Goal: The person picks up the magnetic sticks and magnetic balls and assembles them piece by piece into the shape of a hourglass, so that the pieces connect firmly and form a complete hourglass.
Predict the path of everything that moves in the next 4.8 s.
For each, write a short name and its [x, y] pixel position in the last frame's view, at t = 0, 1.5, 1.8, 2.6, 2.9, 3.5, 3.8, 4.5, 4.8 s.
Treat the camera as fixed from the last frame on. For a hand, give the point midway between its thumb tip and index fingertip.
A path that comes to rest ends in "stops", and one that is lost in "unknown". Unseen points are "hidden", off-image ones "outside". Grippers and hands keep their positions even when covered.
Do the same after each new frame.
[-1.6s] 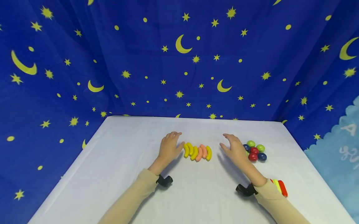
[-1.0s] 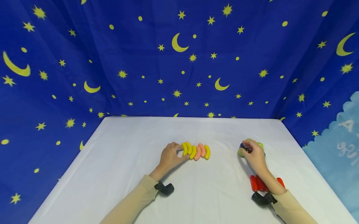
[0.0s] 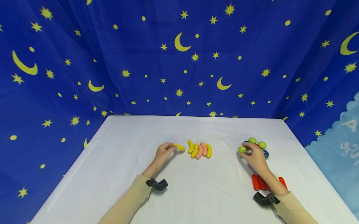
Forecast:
yellow curved magnetic stick: [179, 147] [187, 163] [189, 164] [188, 176] [188, 178] [185, 175] [186, 176] [187, 178] [185, 180]
green magnetic ball: [242, 150] [199, 155] [199, 155] [195, 162] [193, 162] [190, 160] [191, 161] [191, 162] [189, 165]
yellow curved magnetic stick: [209, 151] [209, 151] [209, 151] [209, 151] [207, 150] [213, 150] [214, 153] [202, 162] [200, 163]
left hand: [175, 147] [191, 155] [192, 156] [193, 163] [194, 164] [192, 162] [192, 162] [193, 164] [194, 166]
right hand: [239, 149] [197, 156] [196, 156] [200, 156] [206, 150] [213, 152] [214, 154] [201, 162] [199, 164]

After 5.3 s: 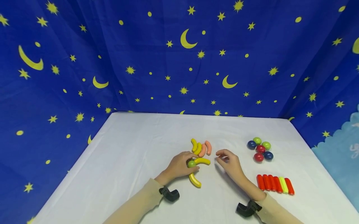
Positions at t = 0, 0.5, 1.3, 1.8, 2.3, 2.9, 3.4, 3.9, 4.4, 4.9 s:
yellow curved magnetic stick: [194, 180] [193, 182] [194, 182] [197, 182] [200, 186] [200, 186] [203, 187] [208, 186] stops
green magnetic ball: [191, 164] [192, 168] [191, 167] [192, 170] [192, 173] [192, 172] [193, 174] [196, 177] stops
red magnetic ball: [259, 157] [259, 157] [256, 158] [227, 161] [210, 162] [210, 161] [208, 161] stops
pink curved magnetic stick: [209, 147] [209, 147] [209, 147] [209, 147] [209, 147] [209, 147] [209, 147] [210, 146] [221, 157] [218, 162]
left hand: [198, 164] [196, 162] [198, 169] [196, 162] [197, 162] [199, 172] [198, 175] [197, 166] stops
right hand: [215, 156] [245, 153] [251, 157] [225, 161] [208, 162] [208, 161] [212, 149] [210, 146] [221, 157] [217, 161]

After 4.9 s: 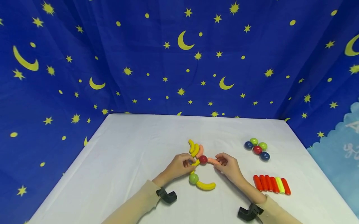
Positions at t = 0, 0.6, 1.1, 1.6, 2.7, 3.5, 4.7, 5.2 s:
yellow curved magnetic stick: [206, 187] [210, 191] [209, 191] [209, 189] [209, 187] [206, 183] [206, 183] [212, 180]
green magnetic ball: [194, 179] [196, 189] [195, 188] [195, 189] [196, 191] [194, 187] [194, 187] [204, 185]
yellow curved magnetic stick: [194, 166] [190, 178] [189, 177] [188, 179] [186, 182] [184, 179] [184, 179] [192, 179]
red magnetic ball: [203, 160] [196, 165] [196, 164] [193, 164] [188, 165] [186, 162] [185, 162] [188, 164]
pink curved magnetic stick: [215, 162] [209, 163] [208, 165] [206, 165] [200, 166] [197, 163] [197, 162] [200, 161]
blue magnetic ball: [265, 156] [265, 156] [265, 156] [265, 156] [248, 156] [210, 166] [207, 168] [210, 163]
right hand: [214, 162] [207, 162] [207, 165] [234, 151] [243, 154] [206, 167] [205, 168] [210, 164]

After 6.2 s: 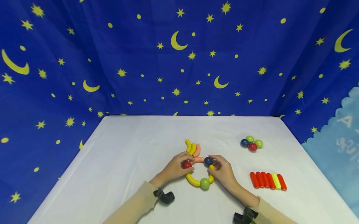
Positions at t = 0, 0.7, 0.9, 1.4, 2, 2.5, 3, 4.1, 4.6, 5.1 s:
red straight magnetic stick: [282, 182] [282, 182] [282, 182] [282, 182] [282, 181] [281, 179] [284, 176] [213, 154] stops
right hand: [207, 163] [207, 163] [207, 164] [208, 163] [259, 163] [281, 177] [282, 173] [212, 154] [224, 155] [260, 163]

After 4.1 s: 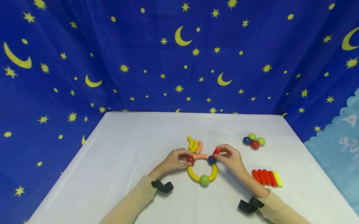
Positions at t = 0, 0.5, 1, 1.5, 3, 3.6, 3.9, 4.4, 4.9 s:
yellow curved magnetic stick: [214, 172] [214, 172] [214, 172] [214, 172] [214, 172] [214, 172] [213, 178] [212, 162] [207, 159]
green magnetic ball: [204, 180] [204, 180] [204, 180] [204, 180] [204, 180] [204, 180] [204, 182] [211, 178] [214, 171]
yellow curved magnetic stick: [192, 175] [192, 175] [192, 175] [192, 175] [192, 175] [192, 175] [193, 176] [198, 180] [204, 181]
red magnetic ball: [190, 161] [190, 161] [190, 161] [190, 161] [190, 161] [190, 161] [190, 160] [189, 169] [191, 176]
pink curved magnetic stick: [201, 157] [201, 157] [201, 157] [201, 157] [201, 157] [201, 157] [201, 157] [195, 158] [190, 163]
blue magnetic ball: [212, 160] [212, 160] [212, 160] [212, 160] [212, 160] [212, 160] [213, 161] [206, 157] [198, 156]
red straight magnetic stick: [216, 152] [216, 153] [216, 153] [216, 153] [216, 153] [216, 153] [216, 153] [208, 148] [198, 148]
lime straight magnetic stick: [278, 179] [278, 179] [279, 179] [280, 179] [214, 170] [206, 175] [207, 175] [213, 172] [216, 165]
right hand: [215, 152] [227, 153] [263, 161] [279, 173] [213, 166] [204, 173] [202, 175] [207, 175] [211, 169]

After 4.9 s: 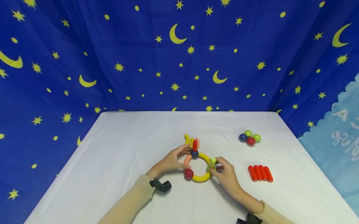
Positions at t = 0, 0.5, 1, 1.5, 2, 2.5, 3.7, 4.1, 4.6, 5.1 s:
yellow curved magnetic stick: [204, 157] [199, 155] [198, 152] [198, 152] [198, 152] [199, 152] [194, 154] stops
green magnetic ball: [211, 169] [208, 162] [209, 157] [209, 157] [209, 157] [209, 157] [204, 153] stops
yellow curved magnetic stick: [201, 179] [207, 174] [209, 169] [210, 170] [210, 170] [211, 170] [209, 158] stops
red magnetic ball: [188, 174] [195, 177] [199, 175] [199, 175] [199, 175] [200, 176] [209, 174] stops
pink curved magnetic stick: [187, 161] [186, 168] [188, 168] [188, 169] [188, 169] [189, 170] [196, 176] stops
blue magnetic ball: [195, 154] [188, 157] [188, 155] [188, 156] [188, 156] [187, 158] [187, 164] stops
red straight magnetic stick: [195, 146] [187, 148] [187, 149] [187, 150] [187, 150] [187, 151] [187, 158] stops
lime straight magnetic stick: [213, 162] [211, 155] [210, 150] [210, 150] [210, 150] [211, 149] [204, 145] stops
red straight magnetic stick: [268, 174] [268, 174] [268, 174] [268, 174] [269, 172] [270, 168] [211, 166] stops
left hand: [190, 156] [189, 155] [188, 154] [188, 154] [188, 155] [187, 159] [188, 166] stops
right hand: [208, 166] [207, 159] [206, 153] [236, 154] [268, 168] [268, 165] [209, 165] [216, 153] [240, 133] [248, 136]

